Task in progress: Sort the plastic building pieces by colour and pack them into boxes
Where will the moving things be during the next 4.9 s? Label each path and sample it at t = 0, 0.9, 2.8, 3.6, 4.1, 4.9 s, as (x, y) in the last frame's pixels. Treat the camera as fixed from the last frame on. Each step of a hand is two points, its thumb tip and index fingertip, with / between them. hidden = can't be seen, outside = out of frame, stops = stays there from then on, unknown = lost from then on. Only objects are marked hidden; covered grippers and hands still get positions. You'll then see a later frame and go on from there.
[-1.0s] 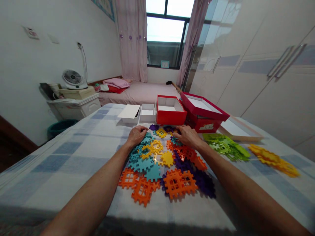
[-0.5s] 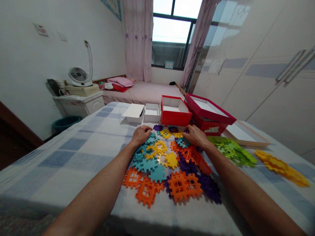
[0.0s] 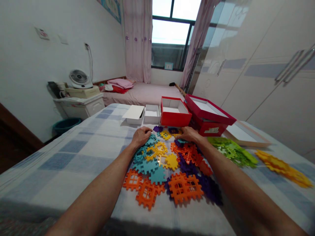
small bunch of yellow building pieces: (166, 136) (178, 132) (269, 153) (260, 147) stops
bunch of yellow gear-edged pieces: (171, 161) (171, 161) (171, 161) (172, 161) (163, 154) (168, 159)
right hand: (175, 137)/(180, 134) (181, 131)/(179, 131) (272, 145)/(275, 145) (173, 158)/(171, 156) (161, 149)/(161, 144) (166, 160)/(164, 153)

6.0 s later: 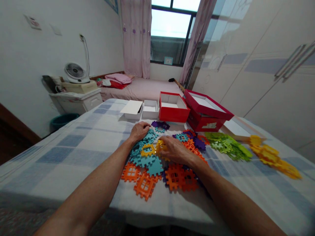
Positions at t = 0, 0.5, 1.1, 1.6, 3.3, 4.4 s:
bunch of yellow gear-edged pieces: (161, 148) (162, 150) (161, 151) (161, 151) (264, 150) (267, 149)
yellow open-frame piece: (148, 150) (148, 150) (148, 150) (148, 150) (148, 150) (185, 134)
right hand: (160, 153)/(159, 144) (163, 159)/(159, 147) (162, 158)/(156, 148) (164, 160)/(157, 150) (272, 141)/(274, 138) (189, 139)/(187, 134)

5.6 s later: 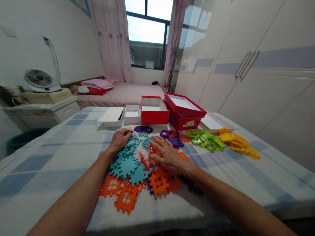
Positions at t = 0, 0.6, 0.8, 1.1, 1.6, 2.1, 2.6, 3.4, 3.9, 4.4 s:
heap of teal building pieces: (127, 163) (127, 163) (127, 163) (128, 164) (140, 158) (146, 155) (140, 152) stops
heap of purple building pieces: (190, 183) (190, 183) (190, 183) (185, 175) (185, 177) (175, 165) (173, 162) stops
orange window piece: (111, 186) (111, 186) (111, 186) (111, 186) (115, 189) (118, 179) (121, 171) stops
orange window piece: (127, 198) (127, 198) (127, 198) (127, 198) (126, 201) (137, 181) (140, 176) stops
bunch of orange building pieces: hidden hidden hidden hidden hidden (181, 154) (184, 157) (183, 155) (183, 159) (180, 147)
left hand: (130, 133)/(134, 133) (134, 123)/(137, 128) (130, 120)/(133, 124) (124, 153)/(126, 153) (137, 175)/(145, 155) (134, 199)/(145, 159) (129, 128)/(136, 128) (131, 132)/(134, 137) stops
right hand: (152, 154)/(151, 140) (169, 143)/(166, 137) (171, 142)/(168, 138) (171, 142)/(170, 139) (176, 160)/(171, 142) (181, 182)/(174, 151) (180, 139)/(177, 134) (183, 153)/(178, 142) (187, 163)/(183, 157) (177, 145)/(180, 150)

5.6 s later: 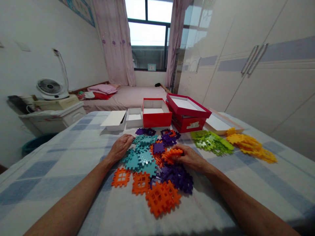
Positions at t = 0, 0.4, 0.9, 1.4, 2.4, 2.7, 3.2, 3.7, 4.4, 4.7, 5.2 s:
bunch of orange building pieces: (173, 155) (171, 156) (172, 155) (178, 147) (156, 198) (230, 162) (245, 170) stops
orange square toothed piece: (161, 199) (161, 199) (161, 199) (161, 199) (162, 211) (158, 233) (158, 233) (205, 209) (258, 182) (258, 183) (259, 186)
right hand: (170, 157)/(171, 155) (170, 159)/(168, 156) (171, 156)/(169, 156) (177, 148)/(176, 145) (174, 207)/(165, 205) (226, 165)/(224, 159) outside outside (263, 175)/(259, 167) (224, 164)/(218, 154) (159, 154)/(159, 144)

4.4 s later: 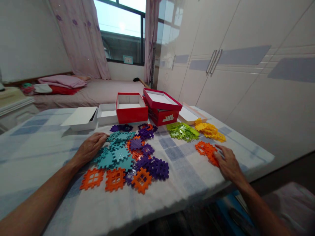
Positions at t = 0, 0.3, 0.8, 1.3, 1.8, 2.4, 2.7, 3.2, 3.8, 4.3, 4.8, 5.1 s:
small stack of orange building pieces: (135, 151) (135, 151) (135, 151) (135, 151) (136, 146) (137, 148) (137, 147) (137, 147) (137, 149) (136, 149) (133, 151) (128, 152)
left hand: (108, 137)/(111, 138) (108, 136)/(112, 139) (107, 135)/(111, 139) (121, 143)/(125, 140) (124, 146)/(127, 143) (124, 146)/(127, 145) (127, 151)/(131, 148) (126, 151)/(132, 146) (125, 151)/(132, 145) (125, 151)/(131, 146) (120, 145)/(126, 141) (114, 138)/(119, 136)
right hand: (217, 152)/(215, 146) (190, 147)/(187, 140) (136, 148)/(137, 138) (145, 140)/(145, 131) (141, 137)/(140, 137) (138, 148)/(142, 141) (135, 150)/(138, 141) (135, 152)/(137, 141) (137, 151)/(139, 142) (140, 146)/(138, 142) (135, 153)/(131, 150) (134, 155)/(133, 152)

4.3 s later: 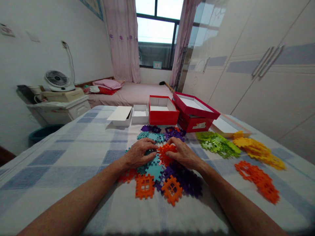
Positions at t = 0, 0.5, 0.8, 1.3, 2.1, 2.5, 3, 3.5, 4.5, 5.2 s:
small stack of orange building pieces: (167, 153) (164, 155) (160, 155) (166, 149) (237, 171) (237, 173) (240, 178) stops
orange window piece: (172, 190) (172, 190) (172, 190) (172, 190) (172, 190) (172, 190) (171, 186) (185, 155) (174, 156) (151, 152)
left hand: (155, 153)/(160, 149) (151, 146)/(156, 143) (146, 138)/(149, 137) (145, 138)/(148, 137) (146, 140)/(148, 138) (145, 140)/(148, 137) (144, 138)/(147, 135) stops
right hand: (169, 151)/(167, 146) (165, 157)/(161, 153) (163, 159)/(162, 156) (169, 152)/(167, 148) (237, 169)/(232, 159) (236, 167)/(235, 156) (172, 202)/(168, 174) (185, 154)/(187, 156) (175, 159)/(176, 156) (152, 154)/(150, 149)

